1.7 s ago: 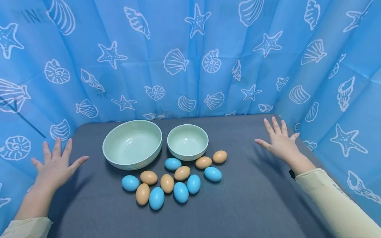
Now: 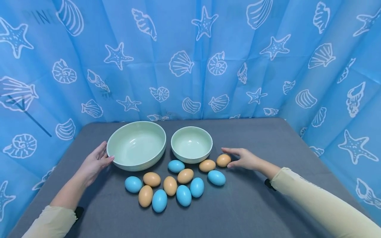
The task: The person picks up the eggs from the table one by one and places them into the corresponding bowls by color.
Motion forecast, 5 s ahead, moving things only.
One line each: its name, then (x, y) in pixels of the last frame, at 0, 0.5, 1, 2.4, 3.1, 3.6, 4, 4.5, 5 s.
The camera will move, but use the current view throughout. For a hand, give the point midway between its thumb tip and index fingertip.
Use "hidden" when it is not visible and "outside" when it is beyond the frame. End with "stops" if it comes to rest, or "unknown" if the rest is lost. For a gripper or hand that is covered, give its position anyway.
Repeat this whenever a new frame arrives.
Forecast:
brown egg: (223, 160) (224, 160) (227, 154) (207, 137) (188, 135) (178, 133) (170, 132) (162, 135) (151, 138)
right hand: (228, 157) (227, 159) (230, 153) (211, 135) (193, 133) (182, 131) (174, 130) (165, 133) (156, 136)

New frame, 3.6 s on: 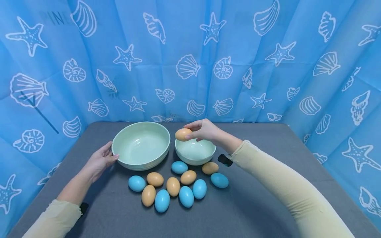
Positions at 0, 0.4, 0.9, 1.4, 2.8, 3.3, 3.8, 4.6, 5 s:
brown egg: (183, 134) (175, 133) (167, 135) (157, 138) (141, 153) (139, 155) stops
right hand: (188, 132) (179, 131) (171, 133) (161, 136) (145, 151) (143, 154) (143, 155) (152, 139) (168, 132)

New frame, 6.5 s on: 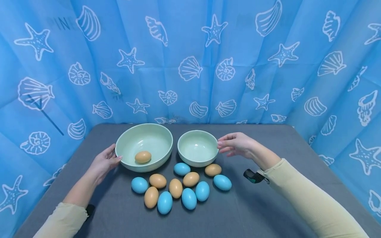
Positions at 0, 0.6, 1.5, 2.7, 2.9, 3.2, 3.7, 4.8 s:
brown egg: (213, 170) (213, 170) (213, 170) (216, 167) (218, 165) (220, 162) (220, 158) (202, 145)
right hand: (221, 143) (224, 155) (219, 165) (221, 167) (223, 165) (224, 162) (223, 157) (206, 143)

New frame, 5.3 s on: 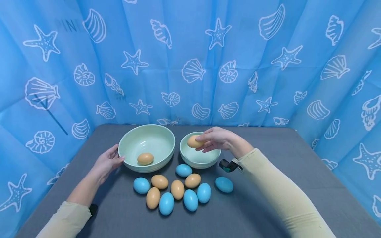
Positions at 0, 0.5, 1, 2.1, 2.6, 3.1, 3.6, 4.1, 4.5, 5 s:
brown egg: (196, 141) (185, 138) (177, 135) (159, 135) (154, 137) (152, 142) (151, 148) (152, 148) (156, 151) (156, 151)
right hand: (199, 141) (189, 137) (180, 135) (164, 132) (157, 137) unknown

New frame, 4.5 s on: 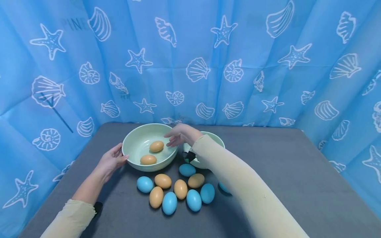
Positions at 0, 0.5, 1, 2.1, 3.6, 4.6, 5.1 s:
right hand: (171, 136) (182, 132) (192, 132) (206, 154) (204, 178) stops

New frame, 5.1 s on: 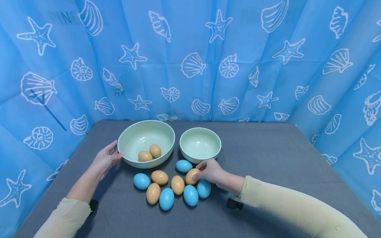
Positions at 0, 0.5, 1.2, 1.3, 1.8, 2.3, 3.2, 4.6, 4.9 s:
brown egg: (193, 177) (195, 171) (192, 162) (191, 160) (184, 153) (176, 147) (166, 142) (157, 152) (157, 153)
right hand: (198, 174) (200, 169) (197, 159) (196, 157) (189, 150) (181, 143) (172, 138) (161, 149) (161, 150)

